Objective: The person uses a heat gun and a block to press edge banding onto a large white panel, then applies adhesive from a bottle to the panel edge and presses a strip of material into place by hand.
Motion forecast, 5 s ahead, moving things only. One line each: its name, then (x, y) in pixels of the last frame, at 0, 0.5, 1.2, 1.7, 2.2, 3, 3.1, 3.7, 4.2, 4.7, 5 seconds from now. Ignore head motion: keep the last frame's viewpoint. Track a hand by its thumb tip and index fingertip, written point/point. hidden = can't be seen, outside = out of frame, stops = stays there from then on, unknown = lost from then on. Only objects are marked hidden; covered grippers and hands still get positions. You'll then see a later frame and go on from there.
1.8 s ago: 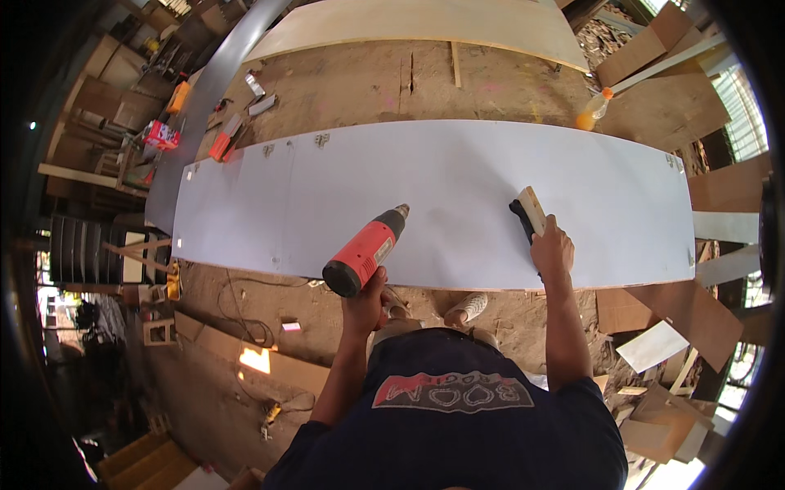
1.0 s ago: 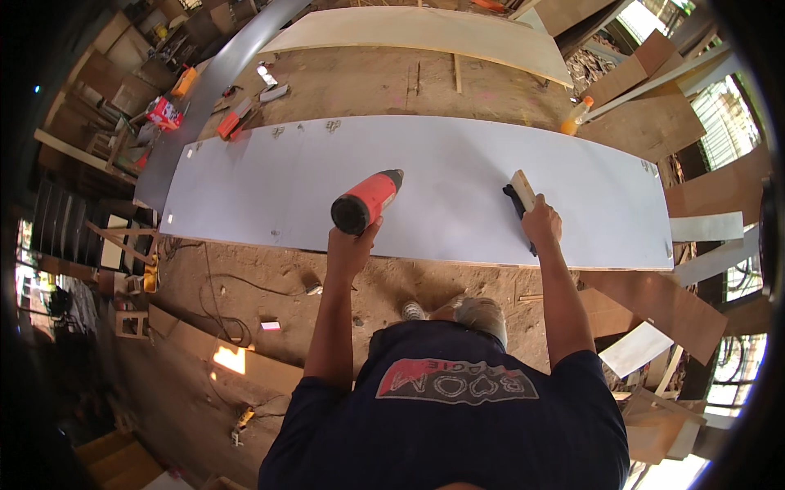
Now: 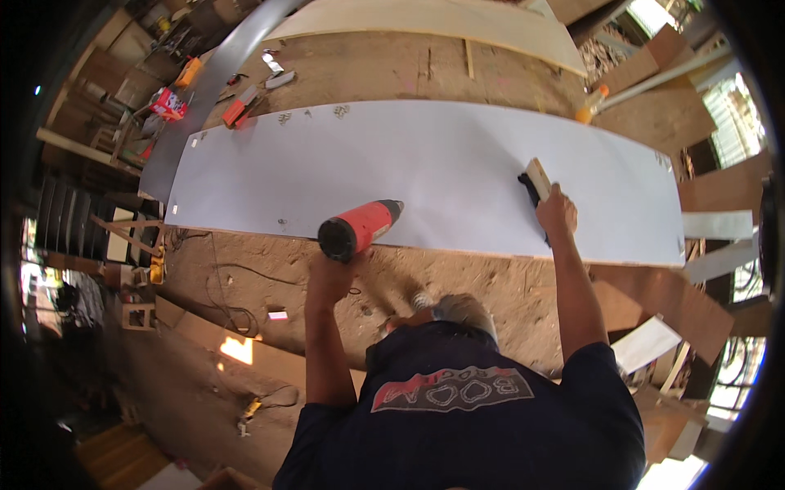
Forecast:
red and black heat gun: (359, 228) (353, 244) (357, 248) (365, 221) (371, 193) (378, 170) (379, 174) (384, 215) (384, 235) stops
wooden block with black padded edge: (537, 190) (534, 186) (536, 188) (536, 188) (533, 186) (534, 187) (534, 188) (540, 191) (544, 188) (547, 187) (555, 184)
left hand: (365, 251)/(358, 245) (358, 265)/(350, 256) (363, 270)/(356, 260) (372, 241)/(363, 232) (379, 215)/(369, 211) (389, 190)/(378, 188) (389, 193)/(378, 192) (393, 235)/(381, 231) (393, 256)/(381, 248) (389, 260)/(377, 254) (390, 261)/(379, 258)
right hand: (549, 204)/(552, 198) (548, 204)/(550, 196) (548, 203)/(551, 195) (548, 204)/(551, 195) (548, 206)/(550, 197) (546, 204)/(550, 196) (546, 204)/(551, 195) (547, 201)/(555, 189) (550, 198)/(557, 188) (550, 190)/(560, 177) (552, 190)/(564, 169)

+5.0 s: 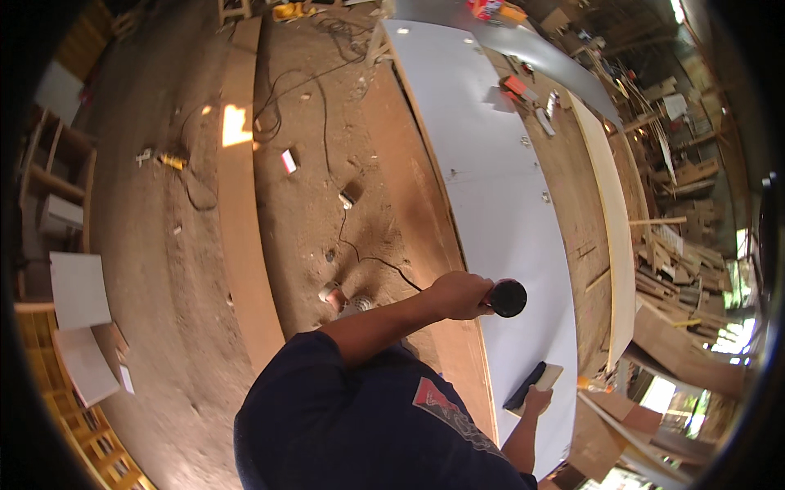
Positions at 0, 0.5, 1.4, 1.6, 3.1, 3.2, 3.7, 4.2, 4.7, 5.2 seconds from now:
red and black heat gun: (505, 298) (502, 295) (510, 283) (511, 291) (510, 289) (514, 294) (513, 298) (511, 299) (502, 286) (499, 232)
wooden block with black padded edge: (536, 386) (536, 388) (532, 382) (532, 382) (533, 381) (533, 381) (532, 381) (532, 384) (517, 324) (547, 287)
left hand: (489, 310)/(483, 298) (486, 308)/(480, 296) (469, 292)/(471, 277) (464, 296)/(467, 278) (462, 292)/(466, 277) (467, 297)/(472, 283) (471, 301)/(475, 289) (472, 307)/(473, 291) (458, 300)/(462, 281) (457, 258)/(451, 243)
right hand: (532, 386)/(548, 388) (532, 387)/(549, 390) (529, 387)/(539, 392) (528, 387)/(540, 391) (531, 389)/(538, 392) (529, 387)/(539, 391) (531, 390)/(538, 391) (529, 384)/(543, 388) (511, 316)/(519, 315) (545, 279)/(551, 277)

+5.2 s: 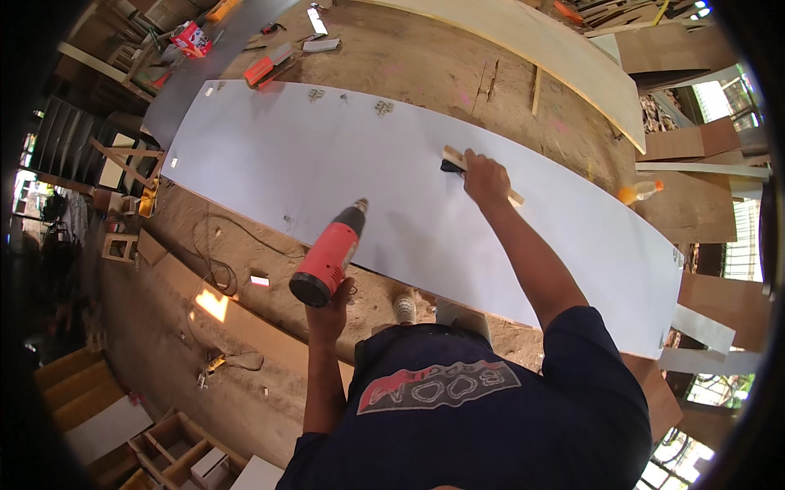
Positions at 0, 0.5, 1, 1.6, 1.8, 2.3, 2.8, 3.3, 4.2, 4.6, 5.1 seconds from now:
red and black heat gun: (328, 257) (337, 179) (352, 186) (355, 165) stops
wooden block with black padded edge: (477, 175) (469, 199) (448, 241) (466, 194) (467, 245) (472, 194) (462, 208) (458, 219) (471, 266) (454, 231) (466, 244)
left hand: (350, 284)/(339, 275) (336, 209)/(324, 183) (353, 224)/(340, 195) (407, 285)/(412, 259) (402, 284)/(412, 263) (410, 267)/(408, 231) (405, 225)/(409, 209) (396, 262)/(395, 260) (420, 286)/(411, 264) (456, 276)/(440, 250) (463, 269)/(451, 247)
right hand: (467, 171)/(470, 163) (456, 203)/(467, 188) (445, 239)/(446, 228) (459, 193)/(463, 181) (457, 245)/(463, 234) (459, 198)/(471, 184) (453, 206)/(462, 196) (453, 222)/(469, 211) (477, 275)/(461, 262) (455, 256)/(441, 245) (491, 234)/(473, 223)

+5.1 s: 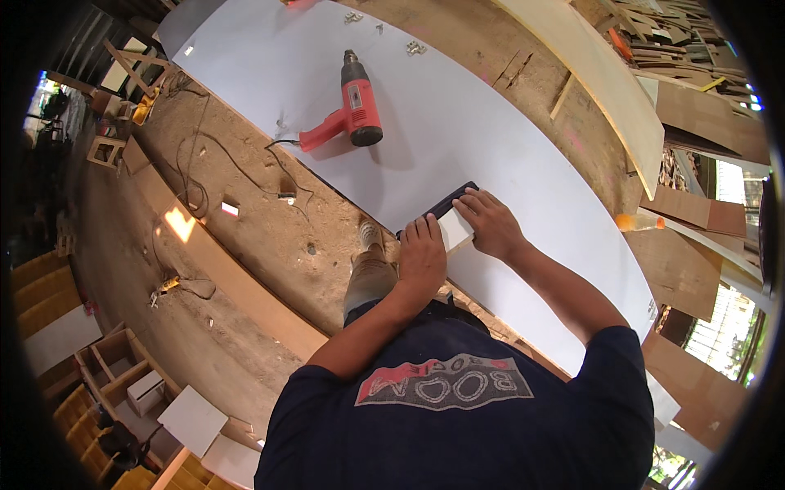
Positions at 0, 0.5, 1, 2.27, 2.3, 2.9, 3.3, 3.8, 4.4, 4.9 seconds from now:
wooden block with black padded edge: (445, 222) (428, 180) (424, 175) (455, 214) (456, 215) (438, 141) (446, 183) (446, 153) (456, 135) (464, 158)
left hand: (434, 247)/(428, 220) (424, 210)/(409, 172) (426, 205)/(412, 180) (446, 228)/(439, 205) (449, 235)/(442, 208) (426, 159)/(427, 130) (434, 200)/(430, 182) (437, 169)/(435, 139) (411, 246)/(380, 226) (423, 233)/(391, 216)
right hand: (474, 220)/(458, 202) (451, 171)/(435, 157) (446, 170)/(441, 166) (472, 212)/(471, 205) (474, 218)/(473, 210) (451, 148)/(453, 144) (464, 191)/(464, 188) (461, 157)/(462, 149) (487, 149)/(483, 139) (498, 174)/(490, 158)

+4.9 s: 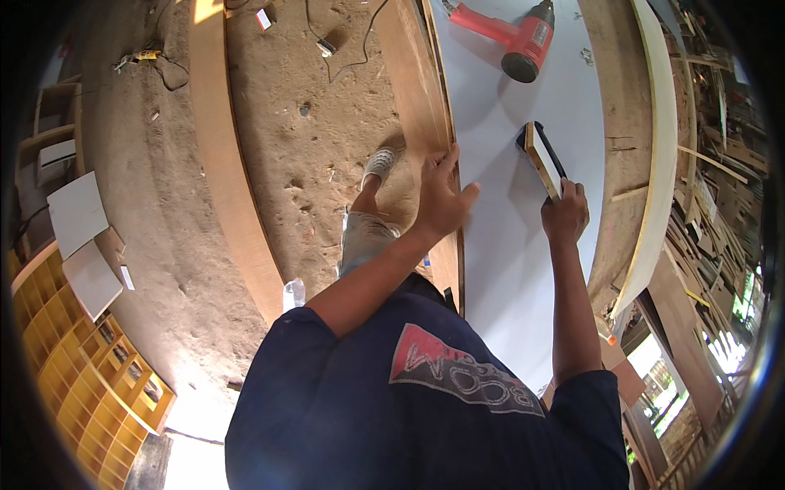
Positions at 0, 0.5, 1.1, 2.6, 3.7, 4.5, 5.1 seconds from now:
wooden block with black padded edge: (545, 162) (543, 162) (592, 191) (573, 216) (510, 194) (518, 197) (512, 188)
left hand: (474, 187)/(456, 146) (459, 170)/(463, 148) (448, 147)/(446, 134) (443, 98)/(442, 108) outside outside outside
right hand: (557, 200)/(564, 182) (556, 198)/(562, 184) (583, 209)/(590, 207) (567, 246)/(578, 237) (492, 217)/(505, 218) stops

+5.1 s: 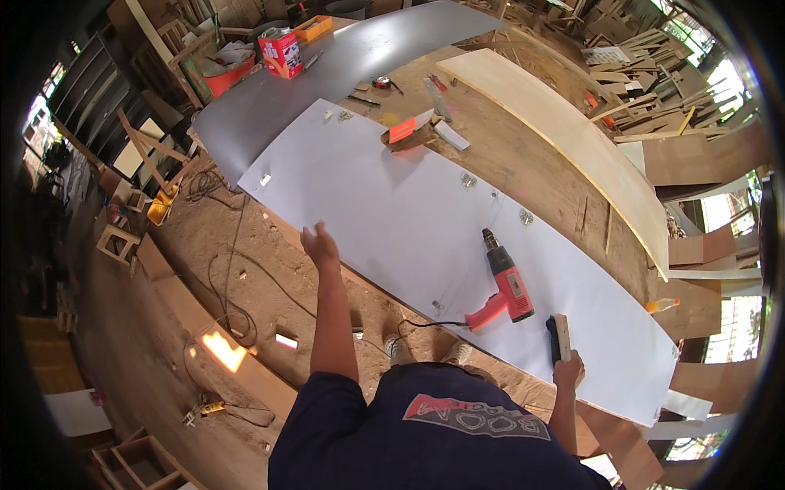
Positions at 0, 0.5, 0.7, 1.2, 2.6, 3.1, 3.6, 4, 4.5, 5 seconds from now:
wooden block with black padded edge: (559, 342) (560, 345) (559, 345) (560, 338) (553, 335) (535, 315) (618, 353) (625, 362) (604, 329) (662, 379)
left hand: (323, 217)/(312, 221) (389, 206)/(370, 182) (406, 214)/(385, 184) (432, 236)/(415, 200) (404, 260)/(396, 265) (538, 350)/(538, 346) (555, 354)/(569, 325) (564, 337)/(574, 308) (558, 331)/(561, 299) (571, 326)/(565, 299)
right hand: (564, 364)/(568, 359) (564, 367)/(568, 363) (564, 366)/(569, 362) (564, 362)/(569, 357) (557, 356)/(561, 350) (533, 343)/(540, 334) (612, 372)/(618, 366) (618, 376)/(621, 376) (601, 341)/(604, 338) (657, 389)/(657, 389)

